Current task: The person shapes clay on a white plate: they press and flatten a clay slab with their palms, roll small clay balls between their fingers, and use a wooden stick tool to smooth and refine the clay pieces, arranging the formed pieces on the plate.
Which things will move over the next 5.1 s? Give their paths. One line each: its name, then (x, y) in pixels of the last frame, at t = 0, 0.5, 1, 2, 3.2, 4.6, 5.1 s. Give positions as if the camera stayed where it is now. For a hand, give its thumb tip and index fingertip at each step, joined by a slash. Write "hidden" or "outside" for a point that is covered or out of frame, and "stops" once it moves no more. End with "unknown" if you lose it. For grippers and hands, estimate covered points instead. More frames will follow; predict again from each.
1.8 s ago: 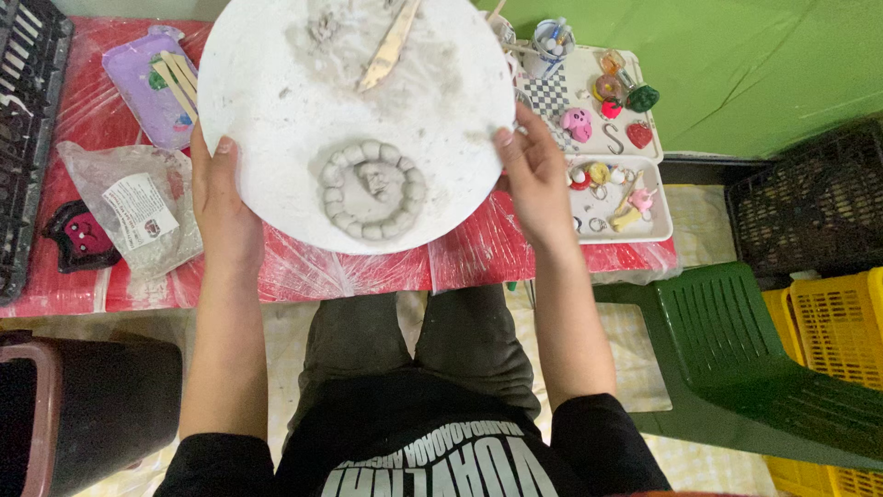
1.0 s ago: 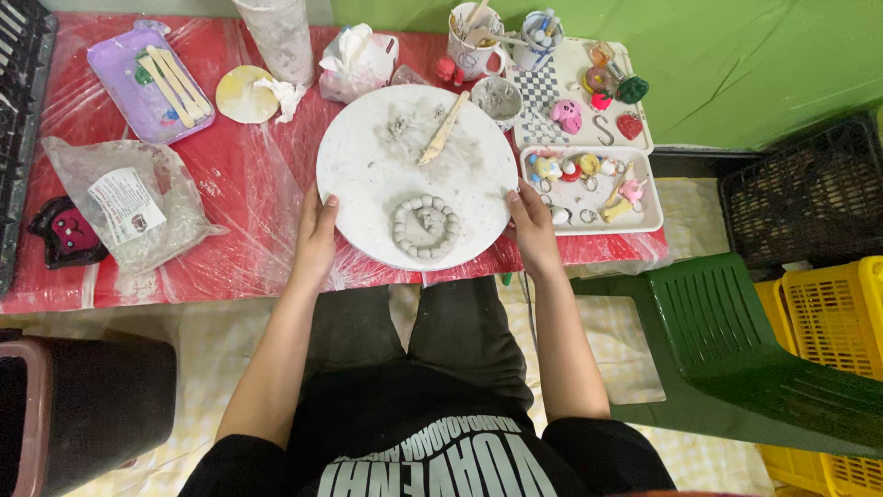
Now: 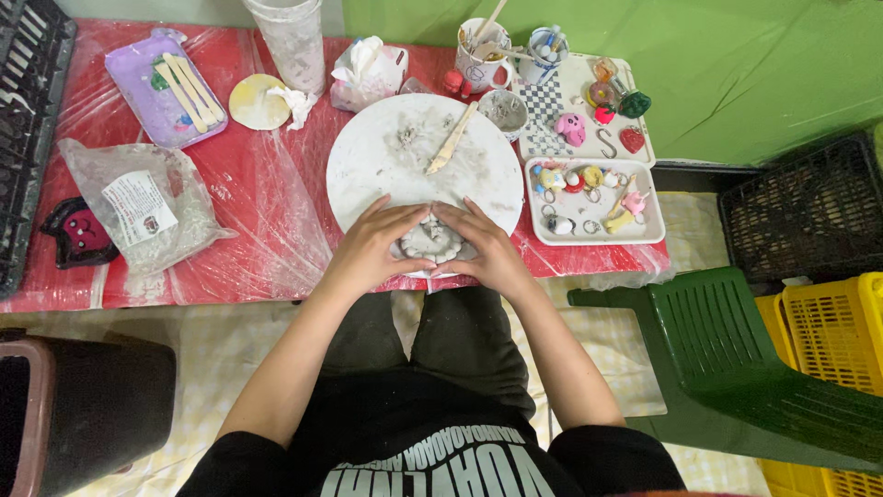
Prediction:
round gray clay slab: (429, 239) (438, 246) (449, 249) hidden (427, 251) (430, 272) (426, 259)
bunch of small gray clay balls: (429, 240) (438, 244) (452, 248) hidden (427, 249) (431, 271) (427, 258)
left hand: (429, 268)/(426, 210) (439, 252)/(423, 187) (461, 243)/(448, 208) (337, 192)/(348, 133) (417, 221)/(412, 190) (432, 231)/(421, 209) (428, 237)/(416, 188)
right hand: (437, 276)/(436, 211) (434, 272)/(437, 201) (465, 237)/(483, 176) (380, 224)/(387, 165) (427, 233)/(434, 172) (415, 275)/(425, 213) (473, 168)/(464, 140)

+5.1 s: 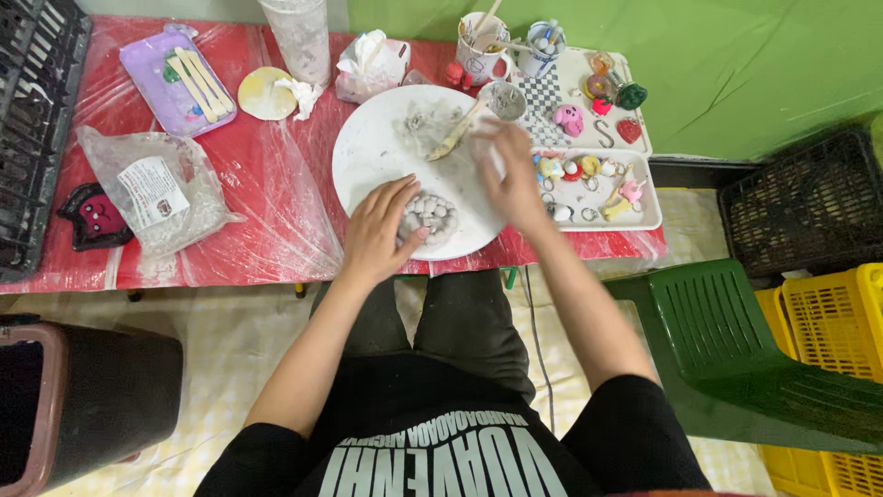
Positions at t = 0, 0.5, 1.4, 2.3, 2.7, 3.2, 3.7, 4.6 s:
wooden sculpting tool: (458, 130) (474, 158) (452, 197) (439, 202) (429, 208) (466, 216) (456, 222) (464, 220)
round gray clay slab: (428, 220) (395, 204) (411, 212) (413, 218) stops
bunch of small gray clay balls: (429, 218) (396, 202) (411, 212) (413, 218) (414, 222) (420, 221) stops
left hand: (430, 226)/(418, 178) (392, 201)/(387, 162) (440, 236)/(407, 161) (441, 229)/(416, 172) (439, 231)/(414, 173) (443, 233)/(417, 176) stops
right hand: (474, 159)/(465, 132) (505, 156)/(498, 148) (459, 195)/(465, 200) (436, 200)/(455, 215) (450, 227)/(455, 223) (478, 220)/(489, 228) (465, 218)/(479, 242) (470, 223)/(482, 236)

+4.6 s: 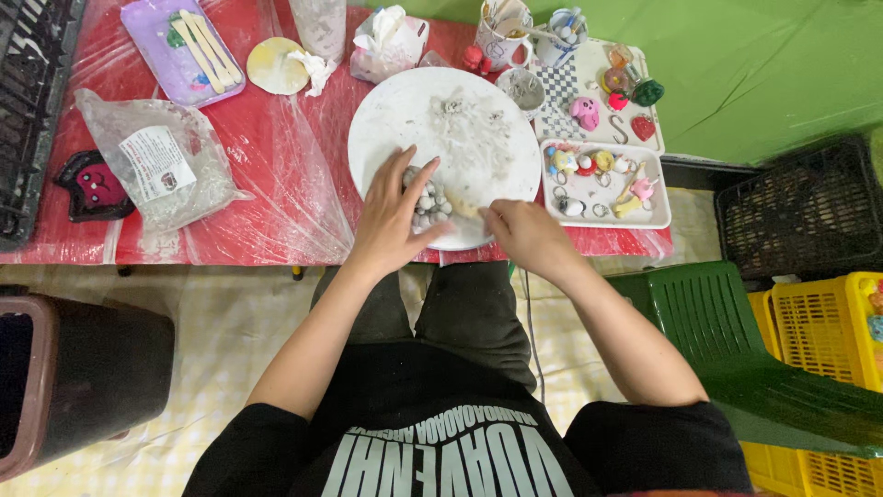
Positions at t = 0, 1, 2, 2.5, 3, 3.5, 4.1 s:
wooden sculpting tool: (472, 208) hidden (471, 204) (497, 222) stops
round gray clay slab: (428, 203) (424, 197) (427, 194) (409, 187) stops
bunch of small gray clay balls: (430, 206) (425, 194) (427, 194) (409, 184) (411, 195) (413, 189) (406, 196)
left hand: (450, 226)/(432, 162) (440, 200)/(428, 158) (419, 174)/(408, 128) (404, 178)/(404, 147) (436, 217)/(405, 150) (434, 200)/(406, 148) (422, 205)/(404, 134)
right hand: (478, 213)/(489, 226) (454, 242)/(456, 244) (451, 222)/(454, 178) (425, 221)/(411, 188) (443, 215)/(423, 172) (439, 200)/(430, 162) (426, 225)/(406, 186)

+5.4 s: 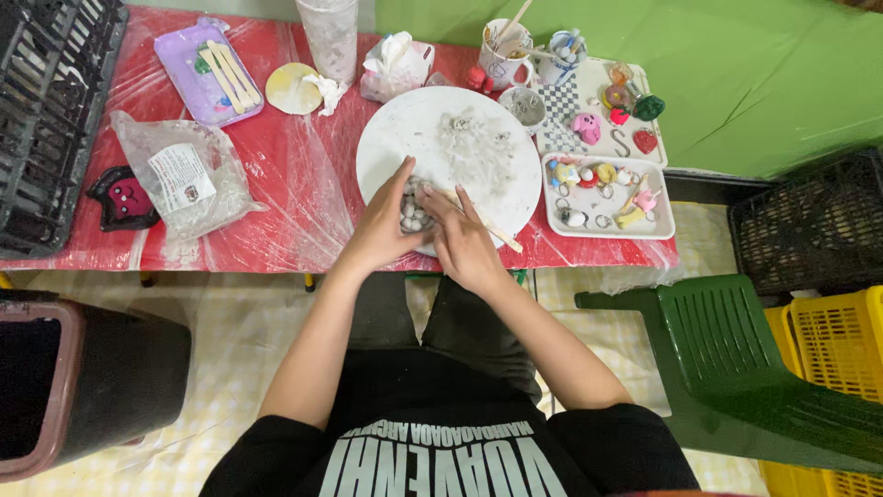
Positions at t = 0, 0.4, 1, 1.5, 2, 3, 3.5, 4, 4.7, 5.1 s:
wooden sculpting tool: (490, 225) (490, 225) (494, 201) (518, 212) (506, 225) (489, 227) (482, 213) (484, 179) (466, 217) (475, 205)
round gray clay slab: (417, 207) (424, 208) (447, 219) (476, 227) (473, 232) (460, 228) (450, 219) (464, 189) (456, 195) (453, 199)
bunch of small gray clay balls: (414, 211) (424, 208) (447, 219) (476, 228) (471, 234) (458, 232) (447, 225) hidden hidden hidden
left hand: (437, 232)/(414, 147) (439, 240)/(427, 164) (457, 249)/(436, 180) (487, 255)/(498, 195) (490, 247)/(497, 208) (474, 242)/(474, 213) (472, 234)/(466, 196) (484, 203)/(472, 144) (451, 206)/(451, 167) (453, 207)/(444, 160)
right hand: (439, 230)/(428, 200) (464, 216)/(460, 181) (513, 224)/(519, 212) (532, 223)/(539, 226) (515, 229)/(516, 237) (493, 234)/(497, 248) (482, 225)/(492, 238) (484, 199)/(494, 201) (476, 242)/(478, 220) (500, 222)/(484, 234)

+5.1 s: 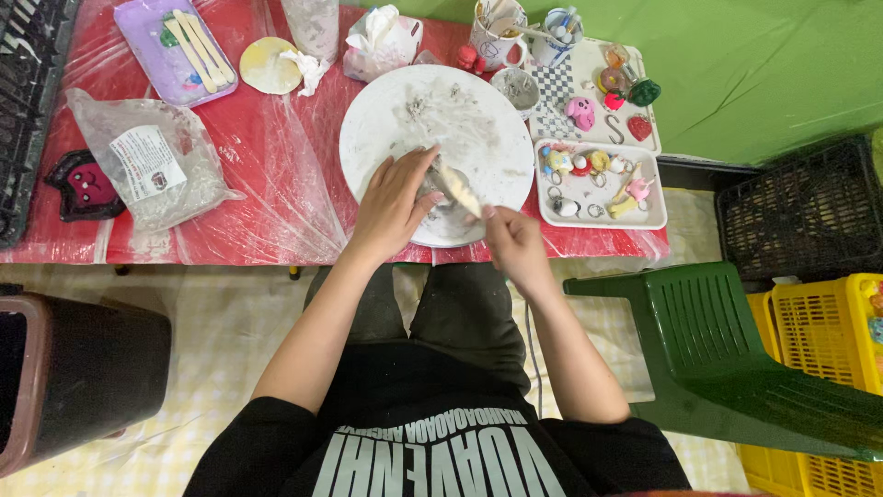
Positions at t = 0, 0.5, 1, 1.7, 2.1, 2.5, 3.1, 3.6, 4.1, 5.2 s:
wooden sculpting tool: (465, 195) (452, 192) (482, 181) (486, 159) (501, 199) stops
round gray clay slab: (441, 186) (437, 183) (433, 183) (433, 183) (425, 180) (435, 166) (448, 156) (460, 154) (434, 153) (445, 178)
bunch of small gray clay balls: hidden hidden hidden hidden hidden (412, 192) (437, 166) (449, 163) hidden (430, 198)
left hand: (442, 195)/(433, 145) (432, 179)/(416, 132) (390, 158)/(391, 128) (409, 221)/(401, 212) (403, 212)/(394, 194) (411, 205)/(392, 169) (451, 203)/(448, 178) (425, 182)/(415, 153) (428, 153)/(420, 132) (402, 143)/(421, 129)
right hand: (490, 210)/(473, 222) (478, 241)/(467, 199) (496, 204)/(493, 187) (472, 201)/(480, 173) (405, 204)/(437, 147) (425, 182)/(443, 139) (478, 150)/(444, 144) (492, 143)/(457, 130) (454, 170)/(448, 143) (480, 178)/(462, 159)

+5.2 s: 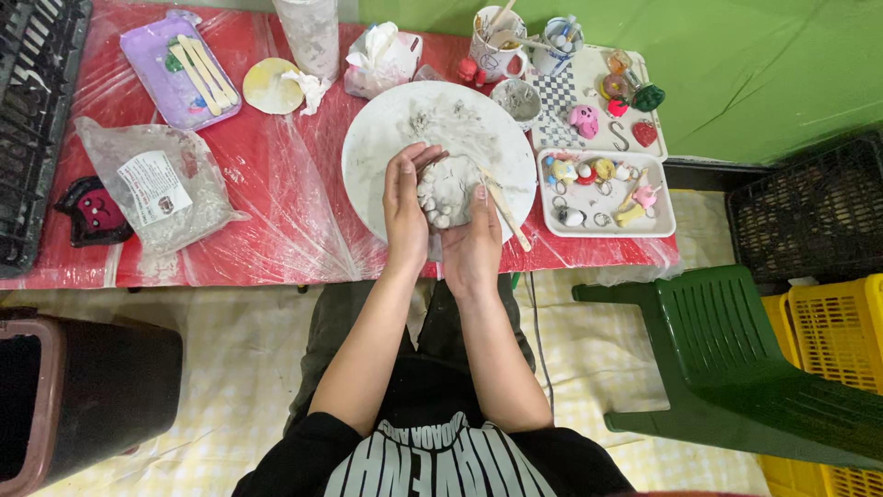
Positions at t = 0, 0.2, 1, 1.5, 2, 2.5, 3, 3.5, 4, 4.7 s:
round gray clay slab: (448, 191) (455, 184) (452, 175) (445, 175) (452, 176) (472, 174) (489, 179) (498, 182) (503, 184) (511, 187)
bunch of small gray clay balls: (435, 211) hidden hidden hidden (417, 176) (417, 183) (420, 174) (412, 175) (397, 166) (400, 120)
left hand: (405, 157)/(424, 143) (435, 166)/(430, 142) (428, 165)/(424, 146) (415, 154)/(420, 150) (403, 155)/(407, 143) (438, 186)/(425, 160) (432, 175)/(424, 140) (437, 172)/(422, 163) (413, 151)/(405, 148) (432, 94)/(424, 91)
right hand: (484, 190)/(465, 170) (481, 188)/(464, 170) (478, 181)/(463, 164) (474, 180)/(456, 164) (482, 182)/(465, 159) (502, 180)/(491, 157) (519, 184)/(503, 164) (529, 188)/(514, 164) (535, 191)/(521, 167) (544, 188)/(529, 167)

